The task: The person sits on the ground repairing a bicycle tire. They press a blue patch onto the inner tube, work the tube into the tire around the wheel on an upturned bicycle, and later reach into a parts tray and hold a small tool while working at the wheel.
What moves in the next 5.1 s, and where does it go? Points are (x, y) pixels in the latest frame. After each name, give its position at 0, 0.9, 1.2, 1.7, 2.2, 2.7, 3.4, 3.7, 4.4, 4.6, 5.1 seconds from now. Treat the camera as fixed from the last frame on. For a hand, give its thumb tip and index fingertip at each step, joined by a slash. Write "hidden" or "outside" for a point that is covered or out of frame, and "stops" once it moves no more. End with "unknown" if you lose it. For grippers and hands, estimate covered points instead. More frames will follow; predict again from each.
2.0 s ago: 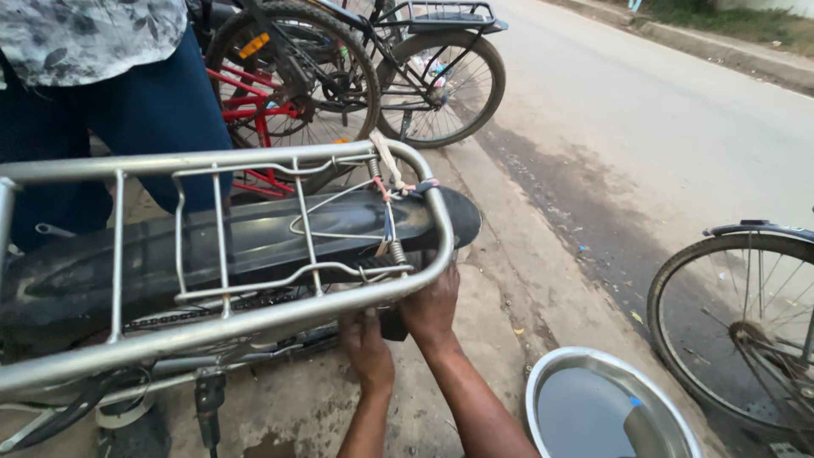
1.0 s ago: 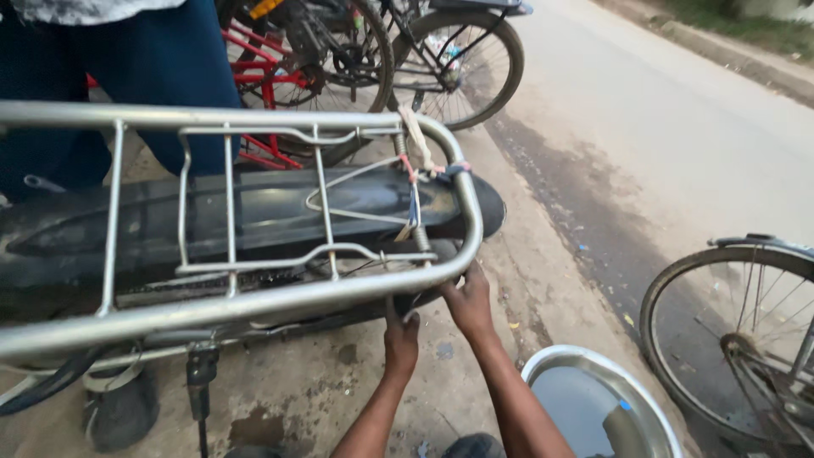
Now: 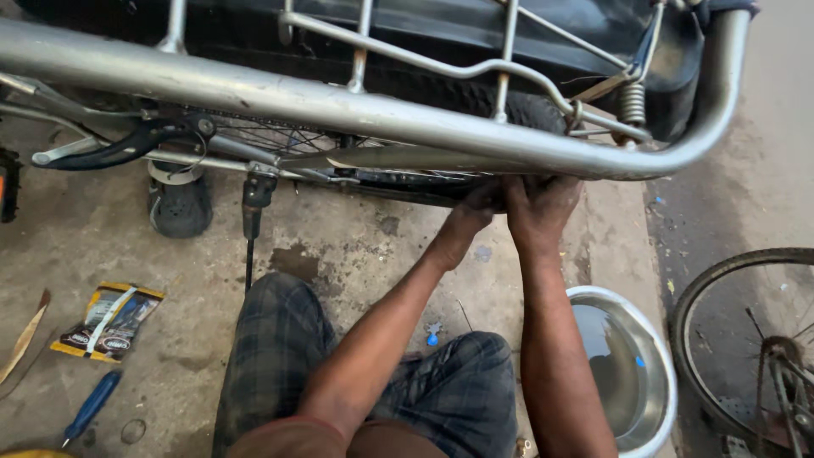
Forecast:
red-handled screwdriver: hidden hidden hidden hidden hidden hidden hidden (406, 343) (492, 293) (592, 363) (508, 301)
bicycle rear wheel with black tire: (324, 140) (336, 128) (332, 129) (359, 140) (351, 131) (351, 125) (349, 165) (349, 183) (360, 138) stops
left hand: (509, 208)/(519, 183) (489, 164)/(490, 162) (498, 137)/(498, 122) (492, 200)/(493, 172) (487, 180)/(488, 152) (505, 156)/(502, 140) unknown
right hand: (506, 173)/(554, 148) (525, 157)/(544, 128) (534, 147)/(534, 134) (498, 165)/(537, 141) (493, 153)/(553, 132) (494, 150)/(498, 116) unknown

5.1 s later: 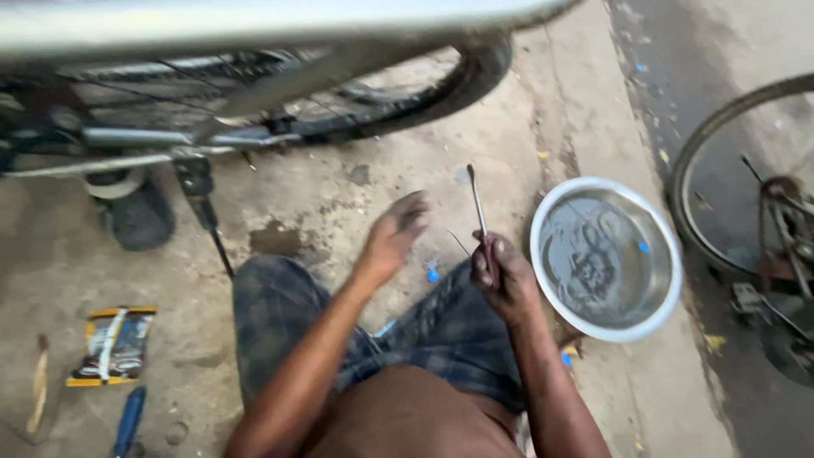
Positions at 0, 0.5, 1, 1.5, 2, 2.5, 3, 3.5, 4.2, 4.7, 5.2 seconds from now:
red-handled screwdriver: (482, 226) (438, 208) (439, 197) (439, 186) (440, 175) (429, 177) (418, 178) (407, 179) (459, 150) (597, 39) (383, 132)
bicycle rear wheel with black tire: (280, 95) (280, 95) (267, 72) (270, 86) (271, 82) (267, 71) (270, 66) (268, 69) (269, 76) (264, 95) (256, 61)
left hand: (418, 220)/(418, 196) (436, 178)/(433, 185) (441, 112)/(429, 83) (446, 86)/(435, 92) (447, 89)/(436, 87) (422, 85)/(419, 91) (455, 75)/(440, 81) (449, 79)/(437, 76) (446, 83)/(420, 64) (375, 64)/(329, 42) (370, 67)/(309, 40)
right hand: (504, 244)/(480, 238) (433, 236)/(430, 236) (425, 122)/(403, 118) (430, 132)/(426, 126) (430, 145)/(425, 138) (396, 89)/(396, 81) (532, 64)/(537, 59) (412, 146)/(400, 143) (439, 132)/(443, 131) (558, 62)/(561, 59) (412, 118)/(401, 120)

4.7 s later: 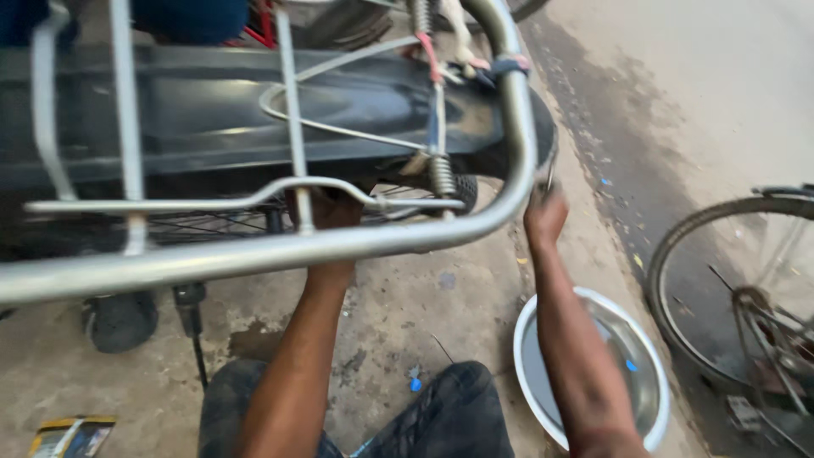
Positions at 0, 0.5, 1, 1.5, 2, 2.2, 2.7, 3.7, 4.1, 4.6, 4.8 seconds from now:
red-handled screwdriver: (549, 186) (377, 255) (430, 242) (482, 229) (426, 293) (398, 280) (403, 281) (416, 283) hidden hidden hidden
bicycle rear wheel with black tire: (267, 219) (267, 189) (271, 186) (267, 193) (263, 202) (269, 199) (270, 201) (259, 226) (241, 236) (232, 246) (247, 243)
left hand: (366, 192)/(328, 174) (363, 192)/(312, 170) (370, 192)/(332, 175) (363, 191)/(328, 177) (367, 188)/(338, 180) (363, 195)/(325, 176) (362, 194)/(317, 171) (353, 200)/(313, 179) (330, 201)/(291, 182) (343, 218)/(309, 196) (303, 212)/(266, 193)
right hand: (526, 187)/(529, 185) (398, 232)/(388, 234) (405, 207)/(404, 205) (470, 221)/(471, 215) (414, 274)/(412, 279) (400, 262)/(392, 269) (392, 205)/(387, 206) (412, 250)/(410, 252) (472, 223)/(471, 216) (489, 223)/(494, 224) (522, 229)/(528, 224)

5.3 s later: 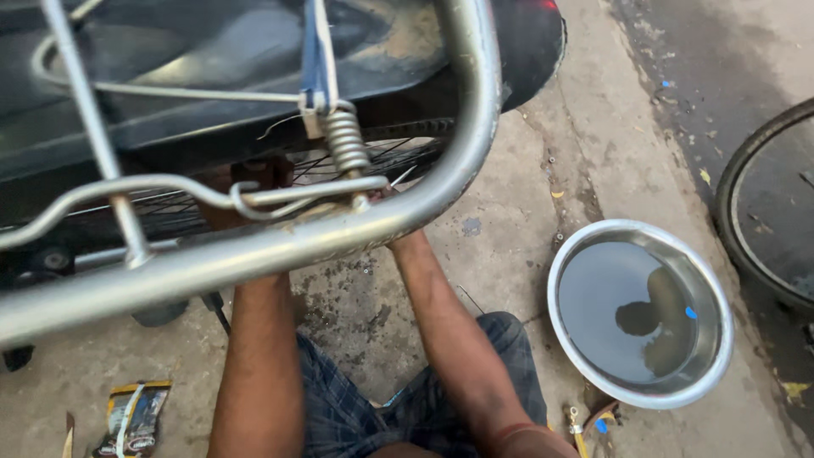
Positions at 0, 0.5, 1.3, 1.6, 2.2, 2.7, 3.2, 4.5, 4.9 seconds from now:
red-handled screwdriver: (388, 187) (366, 183) hidden hidden (410, 249) (410, 255) (430, 252) stops
bicycle rear wheel with black tire: (235, 204) (233, 217) (207, 223) (198, 243) (230, 218) (238, 210) (258, 203) (293, 142) (293, 142)
left hand: (293, 163)/(252, 142) (296, 164)/(258, 142) (288, 177)/(256, 155) (272, 189)/(240, 168) (292, 170)/(264, 150) (320, 196)/(294, 176) (444, 180)/(421, 154) (352, 291)/(346, 262) (232, 406)/(231, 395)
right hand: (379, 167)/(366, 177) (391, 169)/(370, 166) (429, 198)/(422, 203) (517, 117)/(517, 115) (417, 206)/(410, 203) (416, 215)/(409, 218) (496, 122)/(466, 110) (521, 211)/(513, 212) (435, 298)/(436, 293)

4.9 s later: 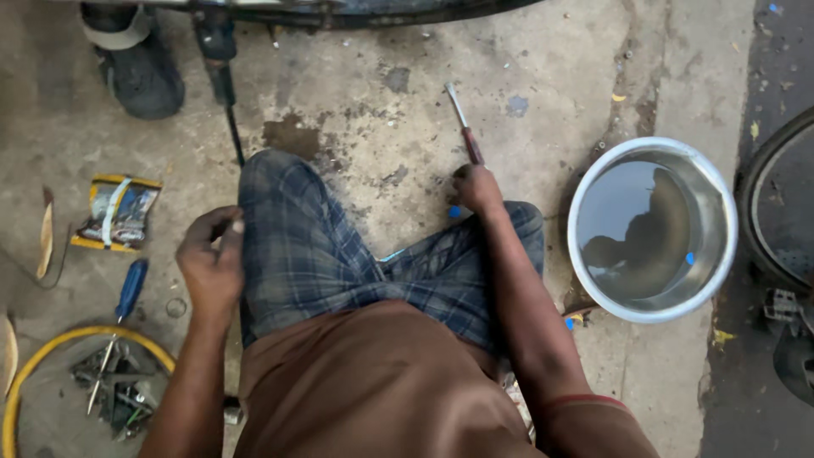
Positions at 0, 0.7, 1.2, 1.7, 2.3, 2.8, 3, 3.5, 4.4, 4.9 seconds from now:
blue-handled screwdriver: (118, 324) (118, 324) (118, 324) (118, 324) (118, 324) (118, 324) (118, 324) (139, 321) stops
metal scissors: hidden hidden hidden hidden (169, 324) (169, 324) (169, 324) (167, 348) (48, 456) (48, 456)
clear plastic tray of nuts and bolts: (117, 388) (117, 388) (117, 388) (117, 388) (117, 388) (117, 388) (133, 383) (131, 390) (135, 383) (135, 383)
yellow air hose: (83, 333) (83, 333) (83, 333) outside outside stops
left hand: (236, 221)/(235, 210) (260, 229)/(258, 214) (271, 261)/(249, 239) (174, 337)/(147, 329) (118, 350)/(117, 344) (114, 351)/(109, 348) (125, 348)/(126, 344) (151, 373)/(163, 357) (163, 361)/(119, 368) (170, 366)/(140, 375)
right hand: (450, 178)/(452, 174) (403, 172)/(401, 169) (420, 173)/(423, 169) (418, 165)/(415, 167) (429, 165)/(428, 167) (428, 167)/(426, 169) (427, 169)/(425, 172) (427, 180)/(425, 181) (430, 178)/(424, 168) (429, 177)/(422, 171)

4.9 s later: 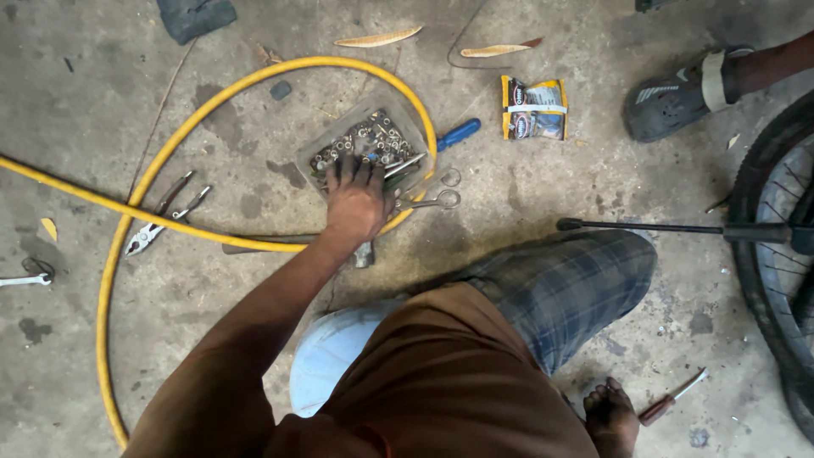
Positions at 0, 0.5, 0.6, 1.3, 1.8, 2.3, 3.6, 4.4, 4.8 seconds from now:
metal scissors: (417, 202) (417, 202) (417, 202) (417, 202) (417, 202) (417, 202) (403, 209) (396, 213) (410, 217)
left hand: (396, 193)/(380, 165) (369, 161)/(373, 154) (377, 164)/(375, 159) (425, 178)/(394, 150) (433, 184)/(396, 152) (431, 198)/(394, 163) (394, 175)/(384, 148) (409, 208)/(406, 168) (394, 200)/(366, 162)

